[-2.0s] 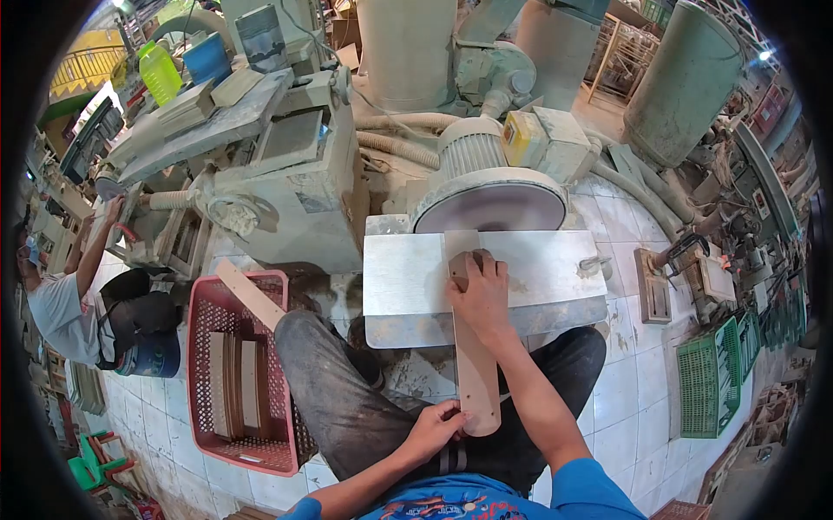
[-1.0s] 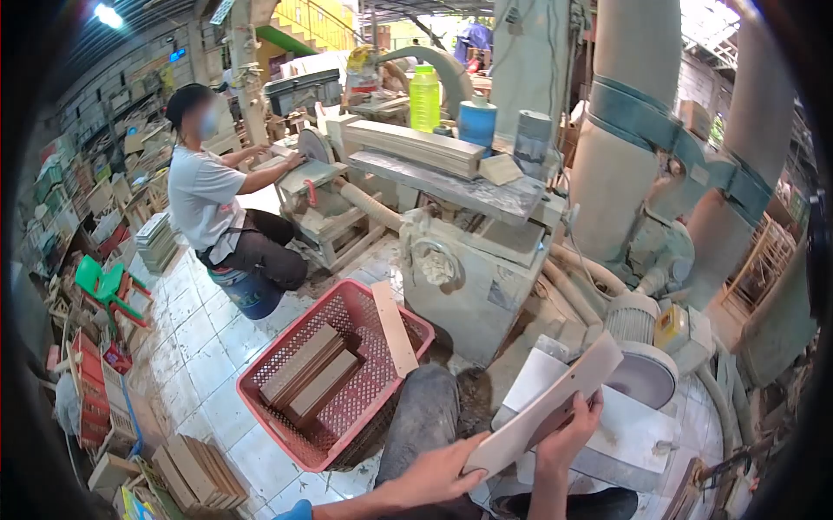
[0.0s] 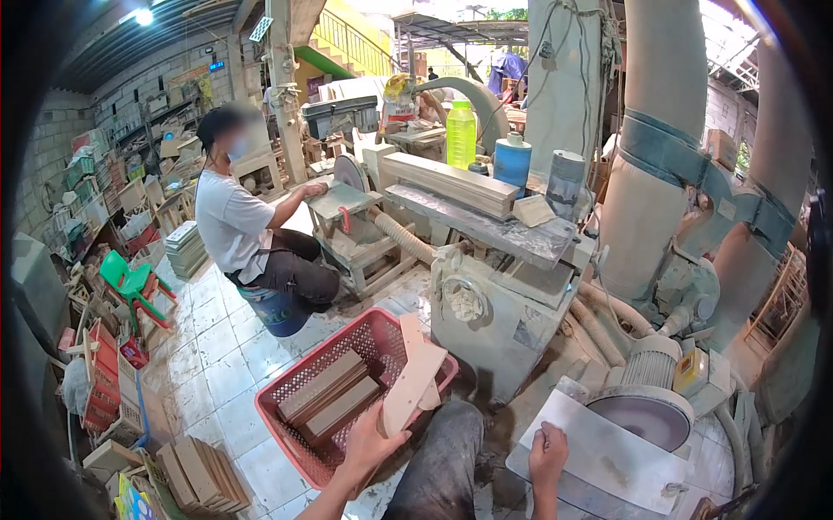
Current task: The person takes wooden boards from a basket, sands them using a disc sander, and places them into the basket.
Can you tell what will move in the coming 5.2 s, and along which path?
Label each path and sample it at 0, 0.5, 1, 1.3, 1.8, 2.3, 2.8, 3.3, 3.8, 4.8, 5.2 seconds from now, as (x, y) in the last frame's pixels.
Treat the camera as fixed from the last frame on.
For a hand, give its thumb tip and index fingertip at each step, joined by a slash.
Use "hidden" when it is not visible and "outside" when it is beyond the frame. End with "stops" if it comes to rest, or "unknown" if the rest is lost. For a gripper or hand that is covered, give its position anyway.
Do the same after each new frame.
wooden board with a rounded end: (409, 387) (412, 401) (440, 232) (438, 220) (360, 334) (337, 438) (382, 441) stops
square-ended wooden board with holes: (344, 406) (344, 406) (344, 406) (344, 406) (344, 406) (344, 406) (344, 406) (344, 406) (344, 405) (348, 407) (372, 399)
left hand: (409, 432)/(386, 402) (417, 414)/(394, 398) (453, 249)/(425, 222) (467, 224)/(446, 211) (374, 330)/(355, 316) (353, 440)/(334, 431) (383, 449)/(376, 432) (367, 431)/(364, 427) (339, 422)/(331, 411) (351, 422)/(335, 406) (371, 421)/(356, 396)

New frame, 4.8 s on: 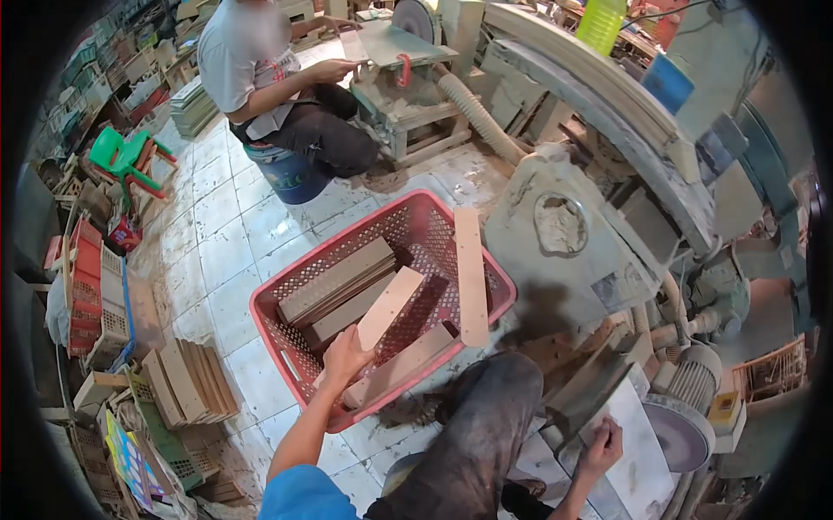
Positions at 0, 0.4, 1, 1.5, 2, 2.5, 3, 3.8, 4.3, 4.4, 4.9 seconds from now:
square-ended wooden board with holes: (371, 325) (412, 334) (607, 122) (609, 367) (596, 439) (588, 431) (589, 428) (562, 489) (585, 459) (584, 456) (526, 486)
left hand: (374, 351)/(354, 324) (407, 365)/(393, 330) (618, 166)/(589, 101) (615, 427)/(590, 380) (561, 441)/(563, 422) (625, 182)/(639, 135) (631, 108)/(623, 92) (562, 438)/(561, 400) (553, 426)/(549, 390) (550, 425)/(542, 387) (530, 405)/(535, 397)
right hand: (608, 425)/(604, 421) (609, 430)/(606, 426) (610, 436)/(607, 431) (601, 464)/(595, 451) (577, 501)/(587, 479) (583, 480)/(586, 466) (578, 476)/(576, 466) outside/(555, 512) (605, 488)/(602, 485) (604, 483)/(601, 480) outside

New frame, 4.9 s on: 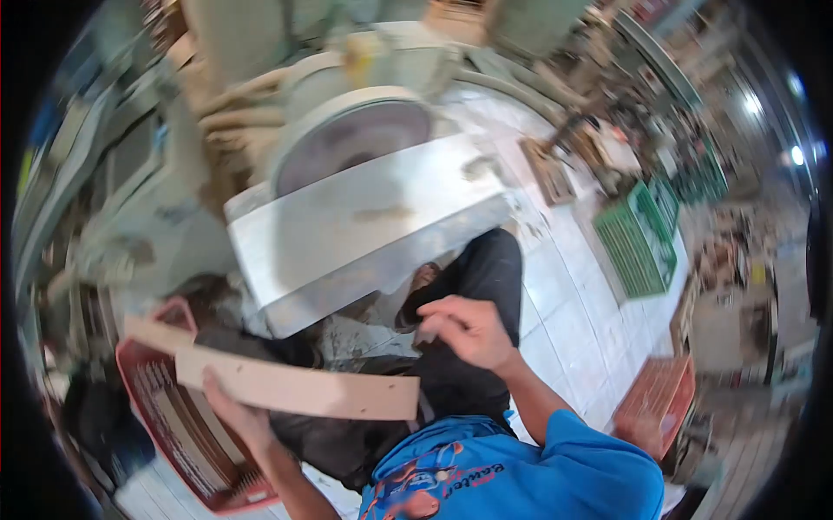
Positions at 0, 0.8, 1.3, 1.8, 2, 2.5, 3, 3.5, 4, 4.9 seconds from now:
square-ended wooden board with holes: (297, 389) (281, 283) (297, 278) stops
long wooden board with a rounded end: hidden (508, 264) (571, 232) (438, 79) (114, 238) (88, 398) (93, 407) (84, 406) (83, 411) (585, 315)
left hand: (205, 373)/(212, 353) (220, 327)/(224, 313) (235, 325)/(240, 308) (256, 415)/(236, 388) (236, 455)/(199, 418) (115, 492)/(99, 479) unknown
right hand: (438, 320)/(428, 308) (492, 306)/(513, 305) (544, 286)/(567, 284) (422, 274)/(416, 222) (174, 380)/(158, 335) (94, 269)/(87, 269) (156, 384)/(142, 364) (133, 401)/(132, 394) (128, 423)/(136, 428) (598, 301)/(586, 295)

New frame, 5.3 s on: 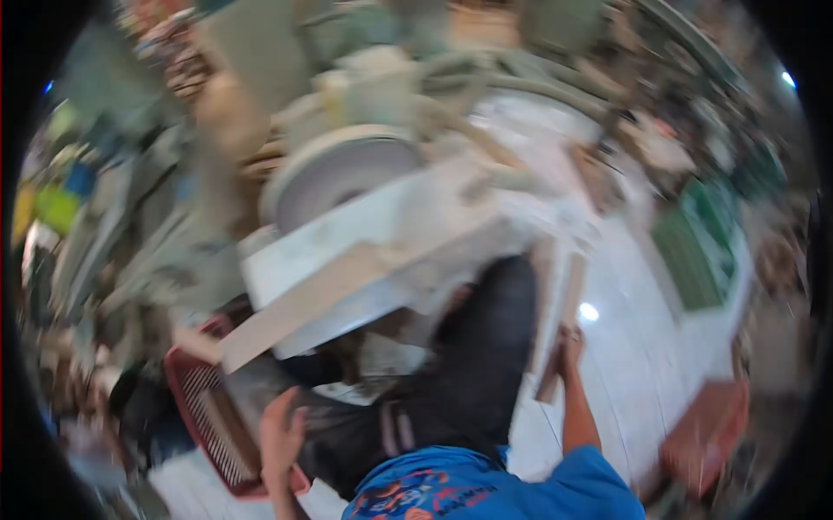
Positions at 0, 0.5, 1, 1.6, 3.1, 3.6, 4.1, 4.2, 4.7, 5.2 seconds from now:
pale square-ended wooden board: (62, 250) (62, 250) (62, 250) (62, 250) (62, 250) (62, 250) (60, 261) (61, 258) (54, 268) (69, 352)

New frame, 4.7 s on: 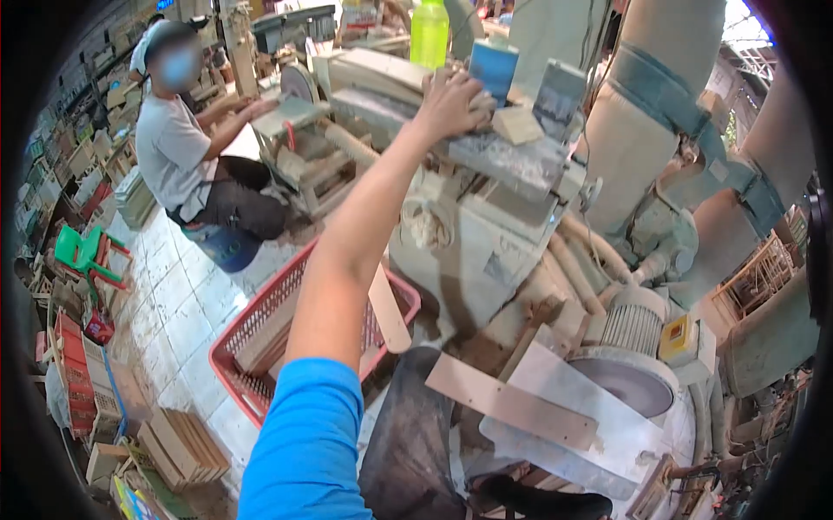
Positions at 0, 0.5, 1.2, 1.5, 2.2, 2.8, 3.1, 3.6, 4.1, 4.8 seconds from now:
pale square-ended wooden board: (397, 68) (325, 145) (289, 336) (305, 345) (334, 303) (352, 298) (354, 298) (356, 295) (357, 292) (349, 297)
left hand: (486, 112)/(481, 85) (363, 209)/(388, 176) (343, 441)/(352, 429) (342, 439)/(326, 399) (335, 307)/(335, 295) (352, 300)/(352, 291) (353, 298)/(354, 289) (355, 297)/(357, 289) (356, 294)/(358, 285) (349, 298)/(351, 291)
right hand: (606, 514)/(605, 517) (607, 514)/(612, 514) (343, 411)/(329, 392) (346, 426)/(340, 389) (392, 468)/(382, 452) outside/(558, 516) outside stops

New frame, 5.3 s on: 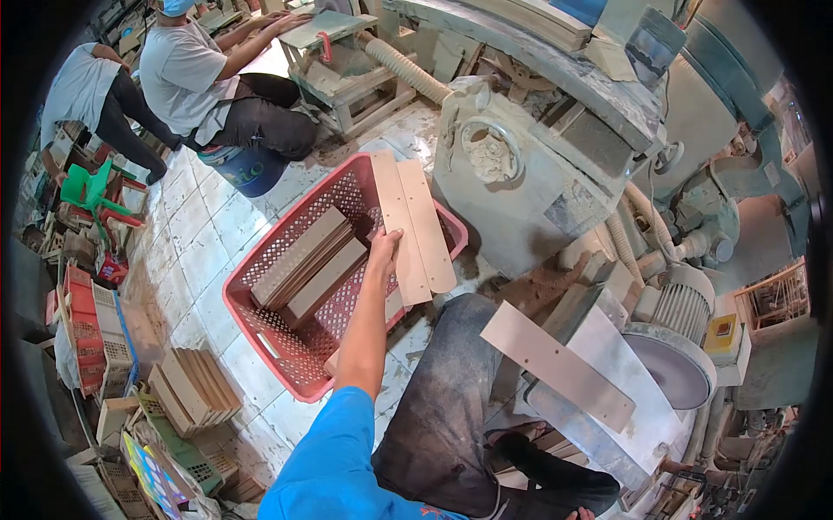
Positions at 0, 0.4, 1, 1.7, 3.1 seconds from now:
left hand: (400, 230)/(399, 219) (388, 226)/(378, 216) (442, 212)/(430, 200) (452, 251)/(447, 238) (419, 321)/(422, 303)

